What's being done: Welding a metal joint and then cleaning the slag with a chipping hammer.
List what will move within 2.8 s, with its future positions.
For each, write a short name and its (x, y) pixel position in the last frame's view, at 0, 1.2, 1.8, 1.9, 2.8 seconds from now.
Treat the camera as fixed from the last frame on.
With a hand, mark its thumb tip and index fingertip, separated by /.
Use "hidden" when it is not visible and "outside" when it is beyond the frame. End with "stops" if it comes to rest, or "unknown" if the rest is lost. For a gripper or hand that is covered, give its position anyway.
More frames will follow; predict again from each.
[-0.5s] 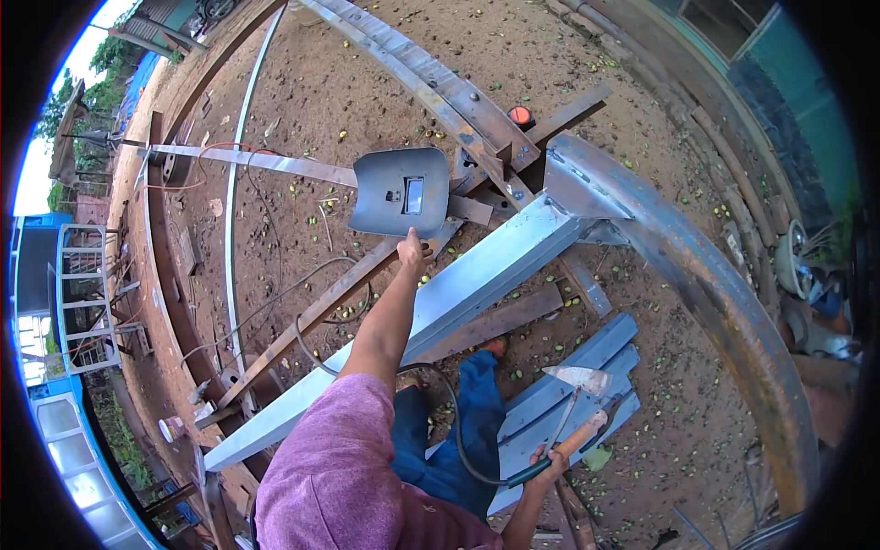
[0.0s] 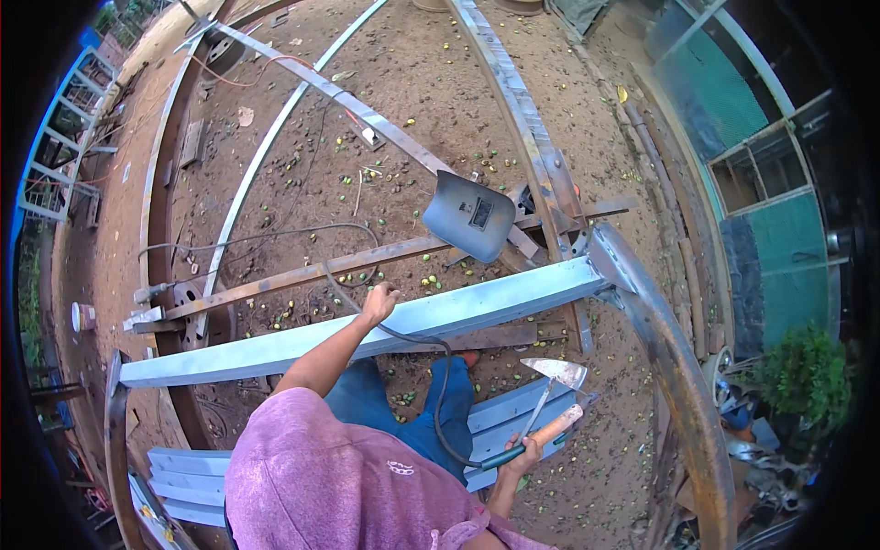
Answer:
orange electrode holder with cable: (553, 429) (319, 363) (379, 362) (398, 359) hidden
metal chipping hammer: (547, 389) (266, 359) (325, 336) (349, 328) hidden
left hand: (398, 293)/(395, 290) (315, 433)/(323, 412) (311, 454)/(310, 445) (297, 451)/(298, 444) (225, 469)/(230, 468)
right hand: (528, 439)/(527, 438) (317, 410)/(320, 403) (370, 392)/(374, 384) (389, 384)/(389, 386) (187, 455)/(191, 449)

